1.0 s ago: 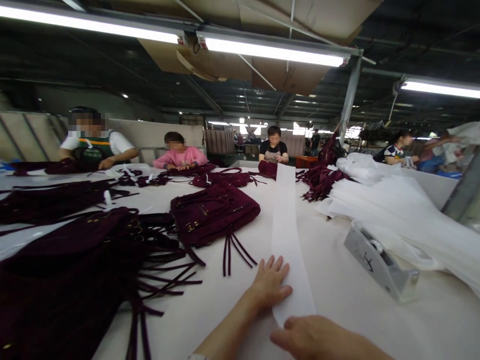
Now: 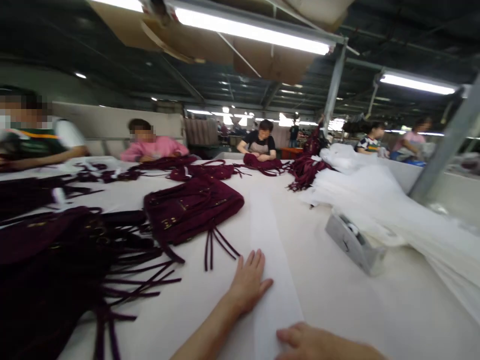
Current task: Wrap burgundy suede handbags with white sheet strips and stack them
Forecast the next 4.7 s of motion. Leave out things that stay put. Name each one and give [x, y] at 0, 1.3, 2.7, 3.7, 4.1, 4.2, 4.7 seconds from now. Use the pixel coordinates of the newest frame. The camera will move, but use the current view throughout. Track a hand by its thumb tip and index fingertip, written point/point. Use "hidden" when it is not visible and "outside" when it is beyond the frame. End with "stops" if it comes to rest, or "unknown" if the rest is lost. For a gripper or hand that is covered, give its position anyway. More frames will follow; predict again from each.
wide white sheet strip: [270, 260] [271, 235] stops
left hand: [269, 282]/[264, 258] [350, 275]/[351, 258] [361, 227]/[354, 222] stops
right hand: outside [371, 226]/[367, 227] [355, 220]/[356, 223] [356, 218]/[352, 220] [354, 216]/[353, 218] [356, 215]/[355, 218] [357, 221]/[353, 222]

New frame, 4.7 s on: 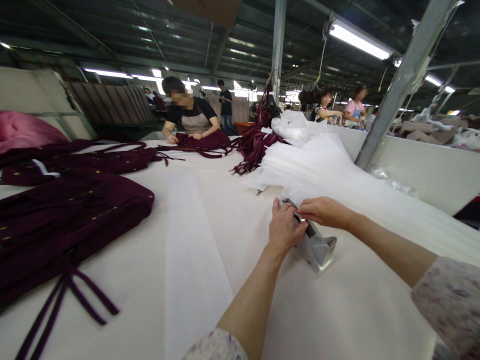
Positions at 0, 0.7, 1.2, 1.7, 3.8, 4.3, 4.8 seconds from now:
burgundy suede handbag: [71, 225] [71, 225] [71, 225] [71, 225] [71, 225] [57, 251] [6, 276]
left hand: [307, 222]/[302, 217] [312, 225]/[303, 215] [299, 230]/[296, 205] [286, 252]/[297, 245] [75, 344]/[80, 296] [16, 303]/[39, 285] unknown
right hand: [305, 218]/[301, 219] [312, 216]/[309, 217] [346, 234]/[340, 239] [352, 245]/[342, 248] unknown

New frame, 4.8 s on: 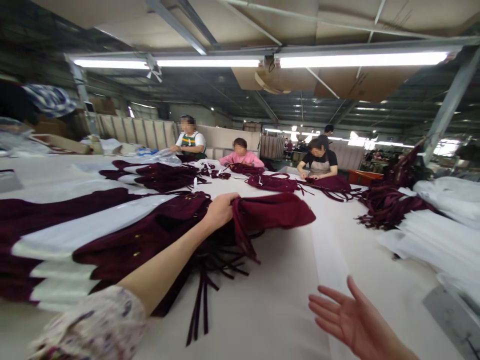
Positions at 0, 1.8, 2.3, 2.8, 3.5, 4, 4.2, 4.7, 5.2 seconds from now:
burgundy suede handbag: [270, 213] hidden [453, 181] [333, 261] [338, 282] [337, 285] [334, 291] [328, 291] [339, 290]
wide white sheet strip: [330, 262] [331, 289] [327, 265] [351, 354] outside outside outside outside hidden
left hand: [239, 206]/[242, 207] outside/[360, 340] [336, 342]/[348, 329] outside/[348, 337] outside/[350, 349] outside outside outside [343, 224]/[338, 221]

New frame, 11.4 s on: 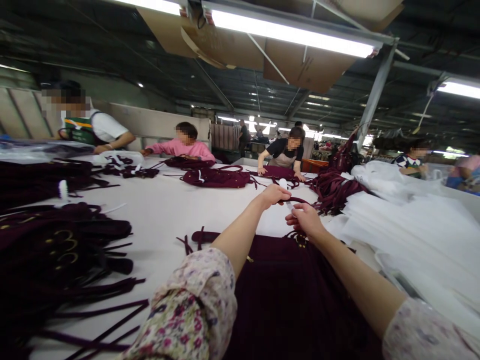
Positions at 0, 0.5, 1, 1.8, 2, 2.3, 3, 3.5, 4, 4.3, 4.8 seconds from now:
burgundy suede handbag: [281, 300] [279, 293] [277, 291] [282, 292] [279, 292] [284, 305] [290, 329] [275, 322] [276, 318] [292, 350] [296, 350]
wide white sheet strip: hidden hidden hidden hidden hidden hidden hidden [276, 229] [279, 219] [283, 235] [290, 283]
thin white tie strip: [289, 206] [289, 194] [289, 201] [290, 200] [290, 199] [289, 187] [280, 211] stops
left hand: [289, 198]/[292, 197] [282, 199]/[284, 188] [282, 198]/[286, 197] [280, 197]/[288, 196] [281, 199]/[289, 198] [280, 202]/[291, 194] [294, 271]/[283, 258] [296, 298]/[283, 259] [297, 299]/[284, 259] [291, 305]/[282, 271] outside
right hand: [289, 211]/[292, 207] [287, 200]/[288, 203] [284, 200]/[287, 202] [283, 193]/[288, 194] [287, 189]/[291, 190] [290, 176]/[292, 177] [294, 251]/[289, 245] [282, 223]/[284, 224] [284, 203]/[286, 205] [292, 257]/[290, 252] [312, 356]/[298, 337]

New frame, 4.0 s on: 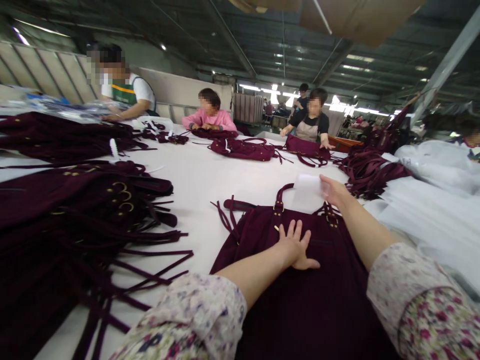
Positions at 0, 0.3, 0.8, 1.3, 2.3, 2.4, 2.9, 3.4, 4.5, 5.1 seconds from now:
burgundy suede handbag: [300, 280] [317, 309] [326, 313] [323, 317] [321, 305] [322, 304] [315, 299] [320, 299] [321, 283] [318, 271]
wide white sheet strip: [307, 192] [313, 207] [315, 248] [328, 233] outside stops
left hand: [324, 269]/[310, 231] [318, 273]/[309, 242] outside/[301, 342] outside outside outside/[285, 358] outside/[287, 358] outside/[288, 351] [294, 330]/[295, 298] [305, 313]/[304, 286]
right hand: [318, 176]/[318, 179] [330, 232]/[325, 226] [343, 321]/[327, 302] [396, 342]/[376, 301] outside outside outside outside outside/[390, 320] [351, 322]/[355, 313]

